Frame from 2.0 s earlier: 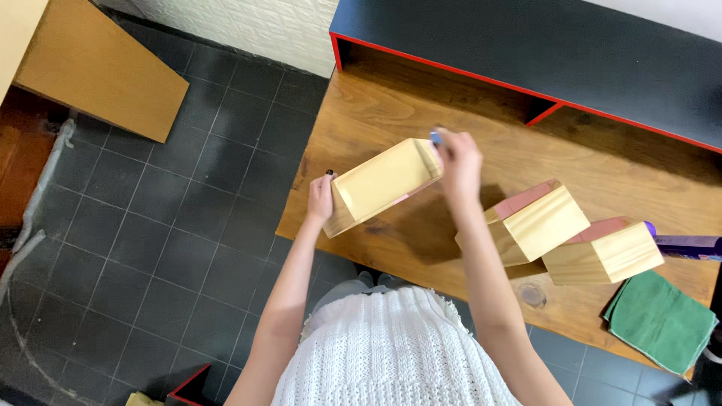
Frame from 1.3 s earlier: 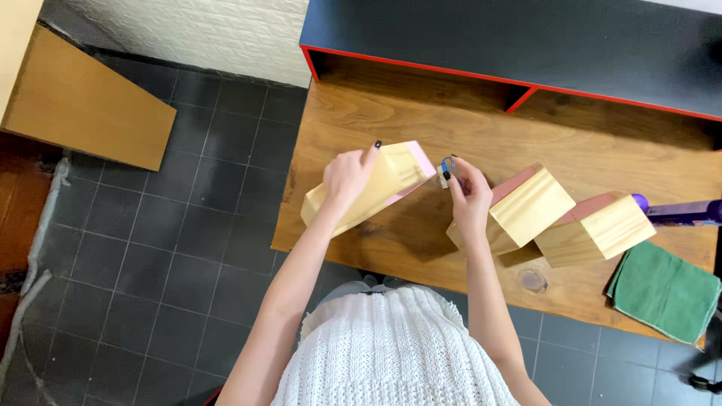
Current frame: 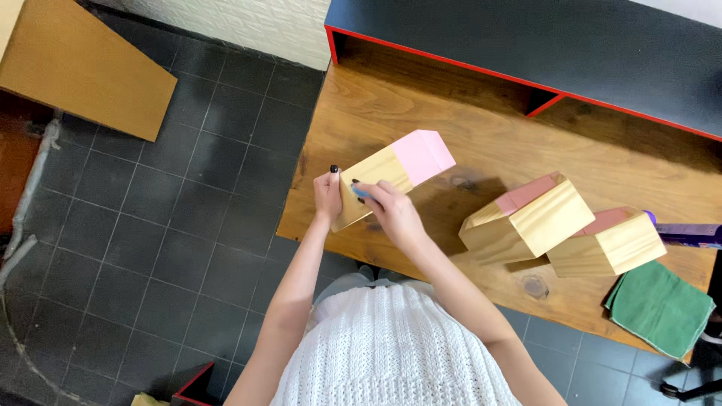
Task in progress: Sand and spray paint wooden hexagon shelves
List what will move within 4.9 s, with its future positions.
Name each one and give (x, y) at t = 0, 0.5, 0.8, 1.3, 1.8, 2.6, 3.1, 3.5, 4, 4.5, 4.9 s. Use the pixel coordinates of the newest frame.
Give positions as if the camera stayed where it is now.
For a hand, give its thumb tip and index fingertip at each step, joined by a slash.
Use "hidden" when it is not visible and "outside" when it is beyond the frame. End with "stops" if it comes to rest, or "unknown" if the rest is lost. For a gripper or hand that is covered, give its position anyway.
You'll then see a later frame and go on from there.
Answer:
small blue sandpaper piece: (360, 191) (359, 189) (409, 145) (457, 133) (465, 174) (377, 184) (442, 151) (409, 158) (411, 146) (458, 153) (462, 159)
left hand: (338, 168)/(338, 190) (336, 169)/(335, 191) (336, 169)/(336, 192) (337, 168)/(339, 187) (406, 136)/(392, 153) (349, 165)/(347, 190) (340, 173)/(342, 196) (340, 176)/(343, 197) (341, 176)/(344, 196) (337, 177)/(347, 195) (336, 174)/(350, 191)
right hand: (366, 201)/(357, 189) (365, 198)/(354, 188) (403, 149)/(406, 139) (462, 143)/(459, 125) (469, 180)/(476, 163) (387, 191)/(378, 178) (451, 161)/(441, 156) (423, 157)/(407, 145) (405, 149)/(407, 151) (465, 155)/(463, 144) (469, 161)/(468, 149)

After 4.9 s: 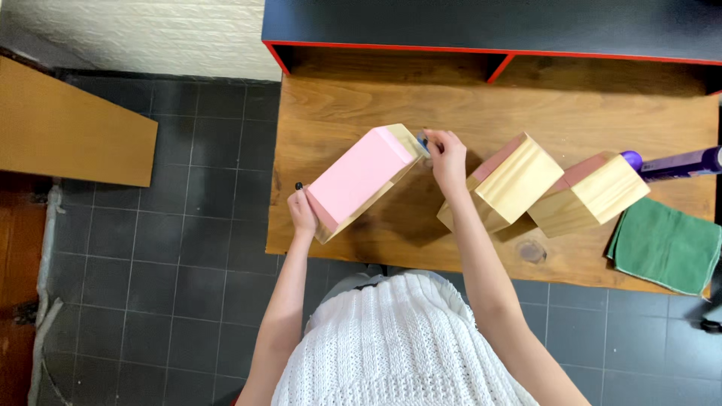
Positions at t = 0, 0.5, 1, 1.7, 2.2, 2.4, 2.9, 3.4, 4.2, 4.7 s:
large pink and wood polygon shelf: (364, 183) (365, 182) (356, 178) (341, 158) (345, 163) stops
small pink and wood polygon shelf: (589, 193) (589, 193) (589, 193) (589, 193) (589, 193) (589, 193) (589, 193) (601, 193) (551, 201) (564, 200)
small blue sandpaper piece: (423, 143) (406, 164) (417, 143) (394, 206) stops
purple spray can: (681, 166) (681, 166) (681, 166) (681, 166) (681, 166) (681, 166) (681, 166) (681, 166) (698, 178) outside
left hand: (300, 185)/(319, 199) (302, 187)/(320, 199) (294, 179)/(303, 197) (283, 173)/(294, 190) (283, 187)/(280, 179) (305, 208)/(294, 202) (458, 227)/(468, 217) (629, 229)/(630, 203) (579, 176)/(550, 180) (595, 169)/(571, 174)
right hand: (430, 144)/(425, 132) (415, 171)/(412, 174) (421, 151)/(423, 138) (394, 202)/(397, 198) (404, 205)/(404, 200) (402, 212)/(403, 204) (519, 237)/(523, 225) (671, 211)/(677, 204) outside outside

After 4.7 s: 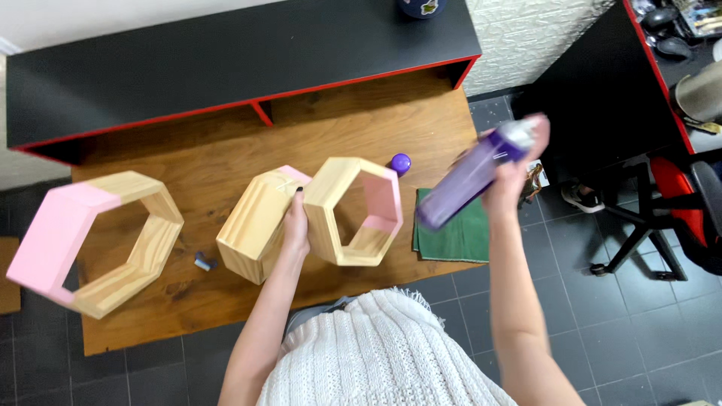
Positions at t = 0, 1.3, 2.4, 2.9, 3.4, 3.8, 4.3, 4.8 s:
small pink and wood polygon shelf: (352, 211) (366, 218) (373, 214) (381, 217) (375, 227) (367, 229) (329, 208) (235, 180)
purple spray can: (474, 175) (422, 194) (454, 205) (409, 240) (478, 229) (477, 239) (437, 202) (379, 208)
left hand: (303, 186)/(309, 193) (313, 199)/(320, 203) (322, 192)/(329, 200) (344, 198)/(352, 222) (352, 224)/(339, 241) (311, 211)/(318, 215) (296, 191)/(304, 190) (230, 190)/(244, 183)
right hand: (488, 156)/(527, 134) (387, 189)/(379, 149) (425, 192)/(429, 158) (383, 254)/(358, 224) (445, 218)/(437, 181) (454, 230)/(450, 194) (408, 201)/(399, 162) (347, 216)/(338, 175)

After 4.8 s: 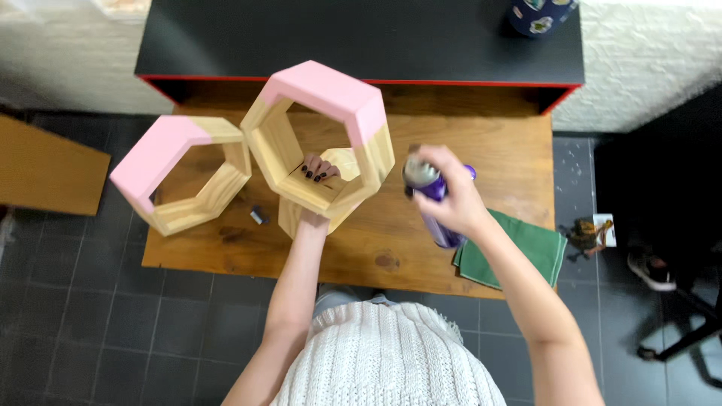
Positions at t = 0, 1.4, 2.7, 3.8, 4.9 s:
medium pink and wood polygon shelf: (322, 197) (322, 197) (322, 197) (330, 192) (282, 225)
small pink and wood polygon shelf: (317, 139) (364, 246) (452, 214) (416, 233) (416, 233)
purple spray can: (435, 203) (396, 317) (527, 229) (441, 239) (292, 242)
left hand: (310, 146)/(321, 145) (331, 229)/(340, 248) (407, 214)/(410, 231) (279, 197)/(284, 190) (224, 232)/(250, 241)
right hand: (411, 195)/(415, 154) (370, 323)/(364, 286) (515, 210)/(540, 180) (430, 224)/(444, 187) (272, 270)/(236, 253)

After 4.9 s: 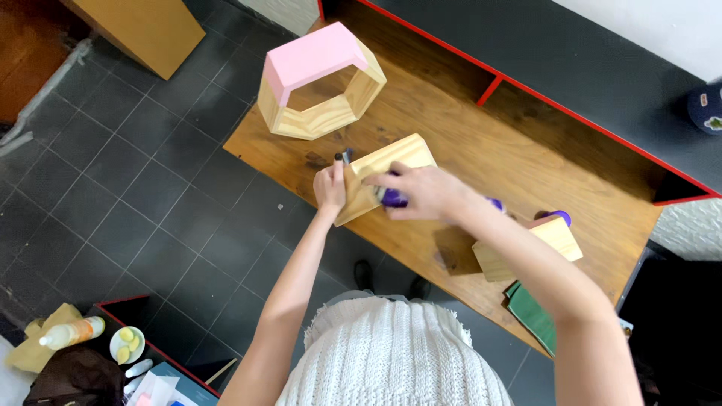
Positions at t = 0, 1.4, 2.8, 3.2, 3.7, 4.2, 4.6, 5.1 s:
medium pink and wood polygon shelf: (386, 178) (323, 170) (358, 133) (384, 167) (375, 180) (359, 156) (371, 151) (386, 166)
purple spray can: (423, 198) (459, 188) (446, 220) (385, 227) (437, 165) (461, 222) (415, 246) (364, 211)
left hand: (339, 156)/(349, 177) (286, 173)/(293, 197) (277, 200)/(296, 218) (301, 181)/(324, 196) (301, 185)/(325, 201) (293, 180)/(315, 195) (294, 174)/(320, 188) (317, 164)/(334, 168)
right hand: (390, 213)/(366, 182) (426, 178)/(419, 136) (425, 223)/(432, 195) (353, 243)/(337, 217) (409, 153)/(406, 111) (434, 214)/(434, 181) (387, 256)/(374, 229) (343, 225)/(334, 189)

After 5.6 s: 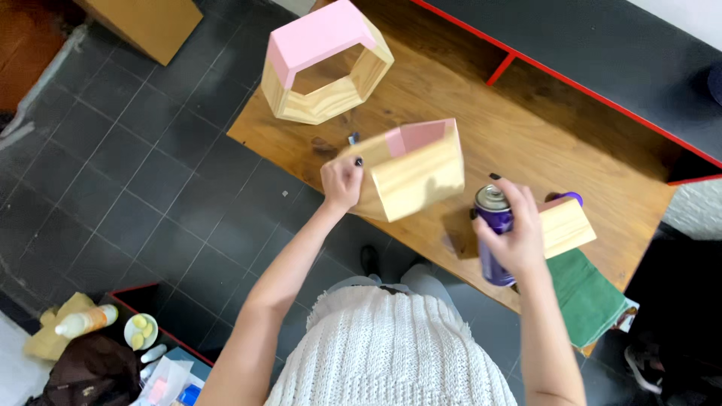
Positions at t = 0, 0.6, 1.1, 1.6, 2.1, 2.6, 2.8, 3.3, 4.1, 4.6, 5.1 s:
medium pink and wood polygon shelf: (404, 169) (417, 148) (425, 172) (430, 185) (421, 179) (430, 161) (439, 159) (453, 164) (450, 158) stops
purple spray can: (495, 235) (476, 228) (535, 168) (457, 154) (482, 141) (535, 190) (517, 208) (509, 216) (475, 213) (392, 202) (372, 190)
left hand: (360, 164)/(351, 180) (393, 192)/(382, 189) (394, 232)/(379, 221) (408, 240)/(397, 229) (401, 227)/(389, 220) (368, 156)/(377, 169) (377, 155)/(389, 171) (404, 158)/(412, 168) (316, 115)/(318, 110) (267, 36)/(276, 42) (271, 49)/(275, 82)
right hand: (478, 216)/(495, 179) (445, 228)/(433, 190) (497, 157)/(493, 115) (426, 162)/(406, 124) (452, 139)/(438, 96) (519, 173)/(540, 132) (505, 194)/(531, 162) (502, 203)/(530, 176) (465, 203)/(484, 170) (388, 189)/(410, 159) (367, 173)/(383, 143)

